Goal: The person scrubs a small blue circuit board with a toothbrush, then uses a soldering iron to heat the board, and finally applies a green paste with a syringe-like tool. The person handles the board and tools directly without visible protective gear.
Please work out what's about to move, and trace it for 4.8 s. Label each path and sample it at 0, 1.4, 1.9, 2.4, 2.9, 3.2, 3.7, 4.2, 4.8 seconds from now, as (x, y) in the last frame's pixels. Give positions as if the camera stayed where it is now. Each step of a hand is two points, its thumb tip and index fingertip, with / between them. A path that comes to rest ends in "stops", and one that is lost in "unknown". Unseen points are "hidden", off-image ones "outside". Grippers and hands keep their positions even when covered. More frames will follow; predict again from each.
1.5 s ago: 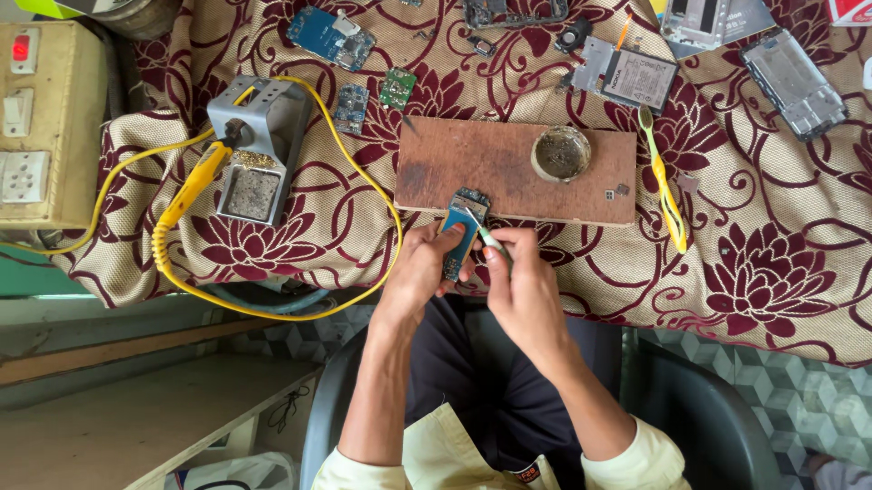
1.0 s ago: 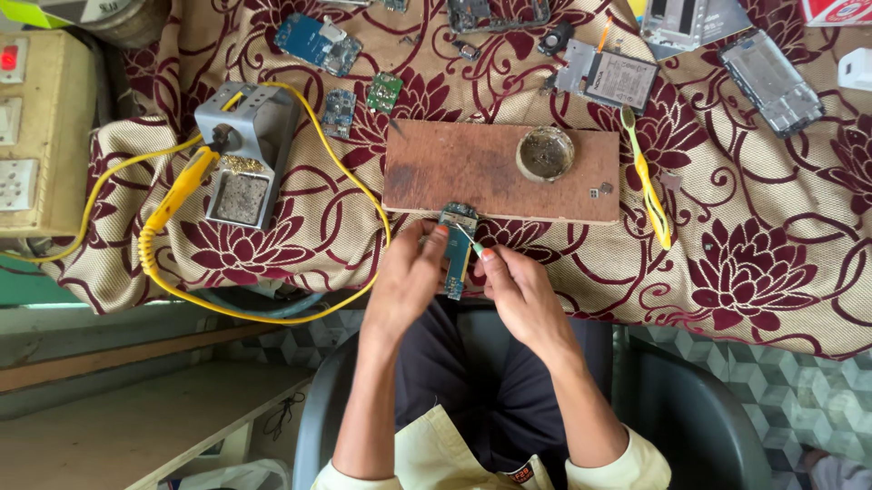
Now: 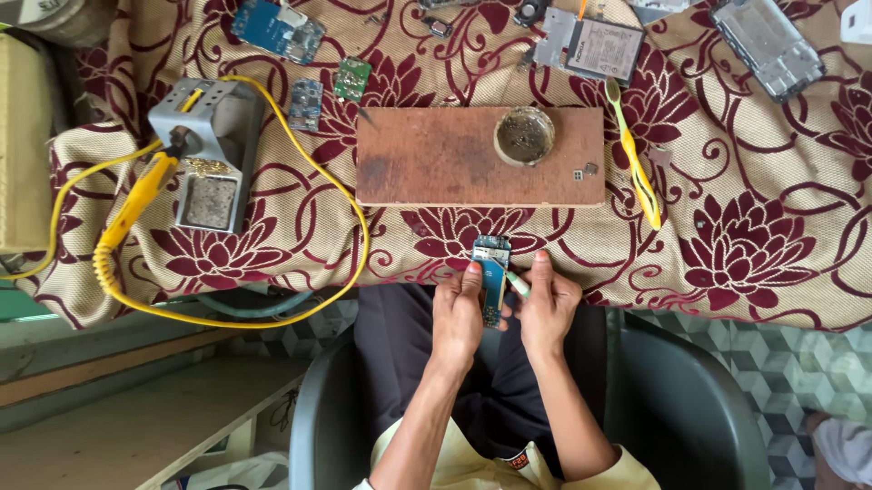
small blue circuit board: (490, 278) (505, 277) (487, 284) (479, 295) (479, 296) (477, 299) (478, 299) (471, 257) (473, 206)
green-handled screwdriver: (516, 283) (532, 278) (516, 287) hidden hidden hidden hidden (498, 285) (503, 236)
left hand: (472, 261)/(501, 283) (497, 287)/(502, 295) (490, 287)/(498, 287) (486, 293)/(497, 292) (488, 296)/(495, 304) (490, 297)/(493, 309) (487, 309)/(501, 308) (476, 308)/(440, 256) (478, 269)/(463, 215)
right hand: (542, 256)/(521, 290) (545, 257)/(541, 269) (531, 265)/(534, 277) (506, 269)/(520, 289) (502, 278)/(516, 299) (498, 282)/(518, 298) (502, 274)/(514, 298) (501, 278)/(488, 289) (504, 255)/(500, 230)

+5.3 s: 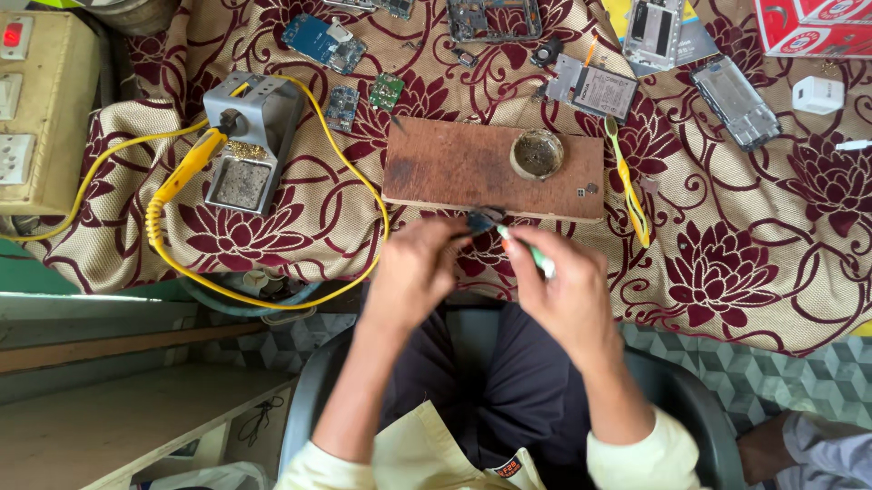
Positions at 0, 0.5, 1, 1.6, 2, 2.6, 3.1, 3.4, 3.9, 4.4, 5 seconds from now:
small blue circuit board: (480, 223) (438, 205) (468, 236) (477, 242) (477, 241) (472, 250) (466, 240) (473, 251) (448, 256) (418, 235) (409, 230)
green-handled screwdriver: (525, 249) (478, 195) (501, 219) (494, 251) (494, 243) (495, 230) (495, 219) (491, 235) (466, 241) (442, 247) (423, 253)
left hand: (451, 244)/(458, 228) (419, 204)/(427, 196) (442, 268)/(457, 247) (456, 271)/(469, 251) (460, 268)/(470, 252) (452, 274)/(463, 251) (454, 256)/(459, 236) (457, 266)/(467, 240) (440, 268)/(444, 249) (426, 232)/(426, 225) (425, 234)/(425, 222)
right hand: (509, 242)/(511, 227) (474, 191)/(473, 188) (492, 215)/(495, 208) (502, 264)/(505, 251) (504, 264)/(506, 250) (487, 279)/(489, 256) (501, 232)/(501, 209) (505, 255)/(499, 228) (477, 264)/(466, 252) (441, 253)/(434, 243) (425, 246)/(421, 233)

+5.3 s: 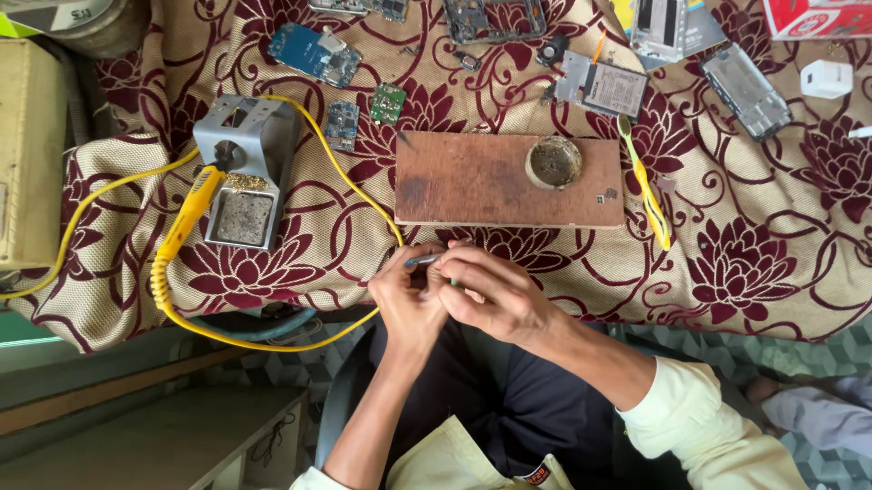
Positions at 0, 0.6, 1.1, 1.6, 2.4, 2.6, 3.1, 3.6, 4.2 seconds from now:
small blue circuit board: (424, 260) (473, 275) (466, 268) (470, 272) (480, 284) (486, 300) (490, 312) (496, 320) (499, 337)
green-handled screwdriver: (458, 283) (533, 289) (497, 289) (557, 306) (536, 299) (534, 307) (541, 304) (538, 317) (537, 320)
left hand: (438, 258)/(439, 248) (460, 294)/(472, 268) (459, 267)/(454, 249) (459, 272)/(466, 257) (477, 279)/(478, 278) (477, 287)/(479, 290) (483, 290)/(486, 303) (491, 296)/(494, 313) (497, 309)/(488, 320)
right hand: (443, 289)/(448, 285) (526, 287)/(538, 278) (506, 302)/(505, 286) (549, 315)/(550, 291) (560, 313)/(549, 294) (558, 317)/(544, 299) (526, 274)/(551, 296) (529, 287)/(547, 315) (511, 297)/(539, 312)

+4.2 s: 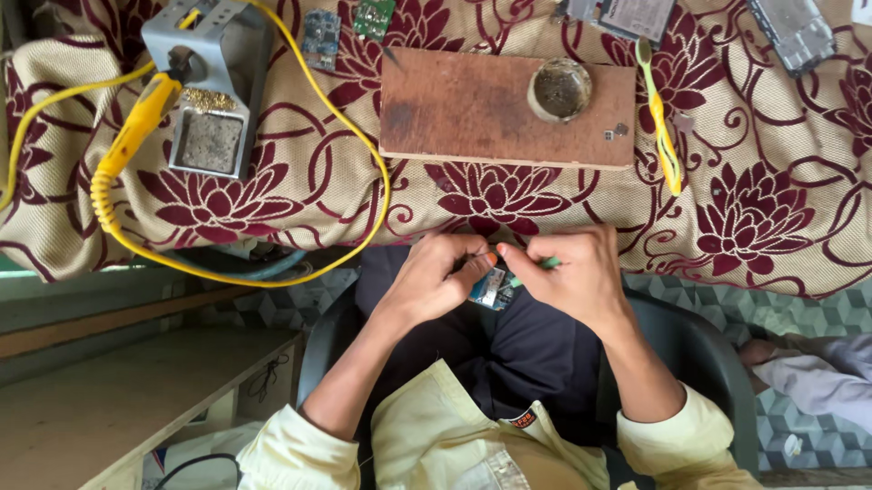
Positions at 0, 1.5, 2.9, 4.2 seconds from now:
small blue circuit board: (490, 287) (485, 233) (453, 210) (466, 236)
green-handled screwdriver: (533, 271) (521, 248) (594, 278) (519, 188)
left hand: (491, 258)/(480, 269) (464, 224)/(463, 219) (431, 198)/(433, 204) (477, 252)/(469, 234)
right hand: (507, 245)/(537, 263) (490, 238)/(498, 222) (562, 244)/(567, 240) (489, 182)/(496, 199)

